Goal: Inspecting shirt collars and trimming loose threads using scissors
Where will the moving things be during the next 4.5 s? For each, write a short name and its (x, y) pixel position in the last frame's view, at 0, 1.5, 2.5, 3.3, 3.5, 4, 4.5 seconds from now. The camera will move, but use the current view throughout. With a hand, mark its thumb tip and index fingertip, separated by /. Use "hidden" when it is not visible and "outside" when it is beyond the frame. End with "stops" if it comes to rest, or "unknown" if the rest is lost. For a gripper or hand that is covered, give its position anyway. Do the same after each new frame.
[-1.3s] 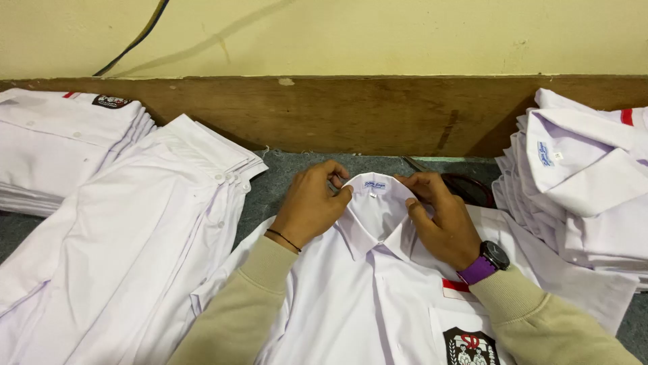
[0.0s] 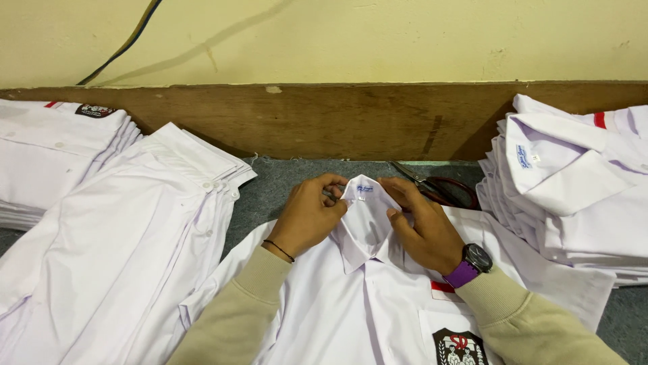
left hand: (345, 204)/(346, 186) (343, 192)/(343, 189) (333, 207)/(343, 193) (337, 214)/(340, 196) (340, 217)/(342, 193) (351, 224)/(347, 188) (356, 211)/(352, 178)
right hand: (393, 210)/(380, 181) (398, 209)/(386, 192) (407, 202)/(397, 189) (387, 211)/(383, 201) (389, 210)/(382, 201) (388, 217)/(379, 196) (396, 200)/(388, 176)

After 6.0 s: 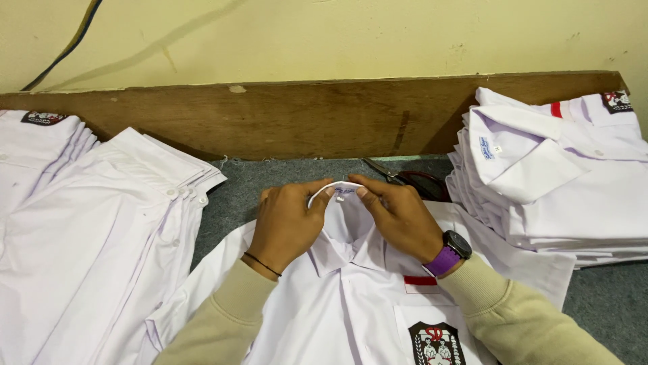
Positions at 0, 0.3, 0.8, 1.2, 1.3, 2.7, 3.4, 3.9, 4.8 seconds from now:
left hand: (324, 193)/(335, 183) (307, 185)/(329, 179) (311, 196)/(326, 184) (320, 197)/(328, 185) (323, 198)/(329, 185) (331, 194)/(326, 183) (325, 187)/(333, 180) (333, 191)/(338, 181) (336, 190)/(348, 189)
right hand: (365, 192)/(351, 179) (378, 186)/(355, 180) (379, 199)/(355, 179) (375, 201)/(352, 178) (374, 202)/(351, 179) (362, 194)/(359, 176) (378, 186)/(362, 184) (377, 185)/(362, 187) (377, 191)/(361, 189)

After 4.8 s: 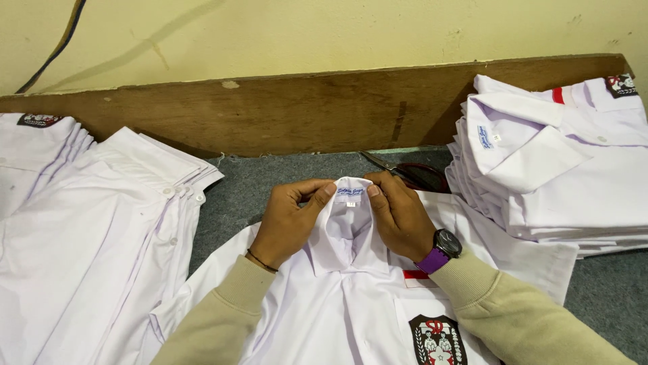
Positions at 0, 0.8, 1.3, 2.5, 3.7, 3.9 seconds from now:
left hand: (333, 184)/(345, 183) (330, 179)/(342, 187) (332, 180)/(341, 188) (329, 187)/(336, 181) (337, 199)/(339, 182) (338, 201)/(337, 181)
right hand: (375, 183)/(359, 182) (375, 185)/(360, 186) (373, 186)/(362, 193) (371, 184)/(357, 182) (364, 188)/(357, 178) (362, 192)/(357, 179)

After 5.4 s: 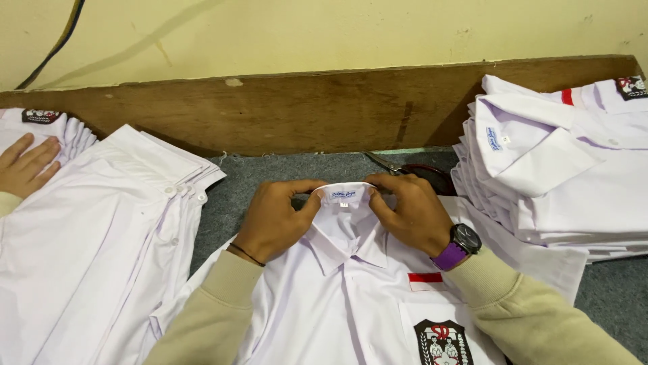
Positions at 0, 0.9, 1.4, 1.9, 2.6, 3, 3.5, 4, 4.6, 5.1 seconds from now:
left hand: (319, 192)/(328, 184) (314, 201)/(319, 191) (308, 193)/(312, 185) (311, 191)/(314, 182) (331, 219)/(341, 209) (335, 225)/(337, 221) (336, 216)/(342, 218) (337, 215)/(341, 222) (341, 231)/(342, 222) (346, 232)/(343, 227)
right hand: (374, 191)/(361, 180) (376, 192)/(365, 179) (364, 198)/(357, 184) (339, 241)/(348, 239) (355, 216)/(353, 221) (363, 219)/(364, 222) (361, 217)/(356, 214) (356, 219)/(353, 218) (361, 217)/(357, 212) (357, 219)/(362, 223)

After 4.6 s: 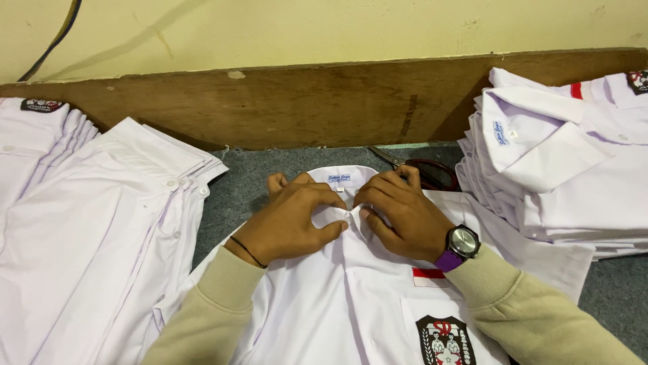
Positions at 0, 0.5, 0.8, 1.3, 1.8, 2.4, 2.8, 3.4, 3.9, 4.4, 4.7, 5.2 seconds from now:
left hand: (344, 226)/(345, 217) (348, 227)/(345, 222) (348, 229)/(345, 225) (347, 231)/(343, 228) (341, 226)/(343, 227) (343, 225)/(344, 224) (344, 224)/(342, 225) (346, 230)/(342, 227) (354, 220)/(346, 214) (284, 172)/(300, 122) (294, 151)/(309, 142) (285, 171)/(319, 148)
right hand: (364, 212)/(360, 207) (360, 214)/(365, 218) (360, 215)/(366, 219) (356, 218)/(363, 220) (357, 222)/(358, 224) (361, 221)/(362, 225) (358, 220)/(361, 224) (357, 229)/(362, 227) (357, 227)/(359, 220) (389, 193)/(363, 173) (388, 178)/(365, 159) (386, 175)/(380, 159)

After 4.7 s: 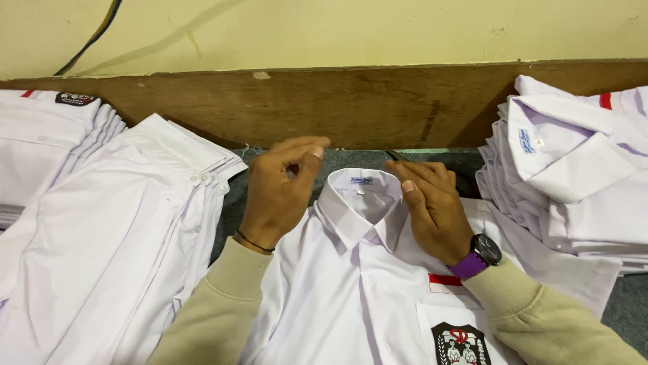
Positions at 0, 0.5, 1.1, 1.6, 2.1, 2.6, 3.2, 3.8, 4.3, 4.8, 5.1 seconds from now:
left hand: (316, 152)/(331, 143) (305, 171)/(341, 150) (344, 186)/(339, 154) (329, 198)/(346, 167) (345, 208)/(342, 203) (339, 193)/(345, 190) (368, 203)/(375, 201) (343, 207)/(354, 198) (336, 204)/(344, 192) (335, 197)/(346, 184) (349, 185)/(345, 190)
right hand: (409, 182)/(386, 163) (406, 179)/(400, 164) (401, 185)/(396, 170) (398, 187)/(393, 173) (387, 212)/(383, 200) (394, 192)/(388, 191) (386, 202)/(390, 204) (393, 196)/(388, 198) (400, 198)/(393, 193) (398, 192)/(385, 184) (404, 182)/(391, 182)

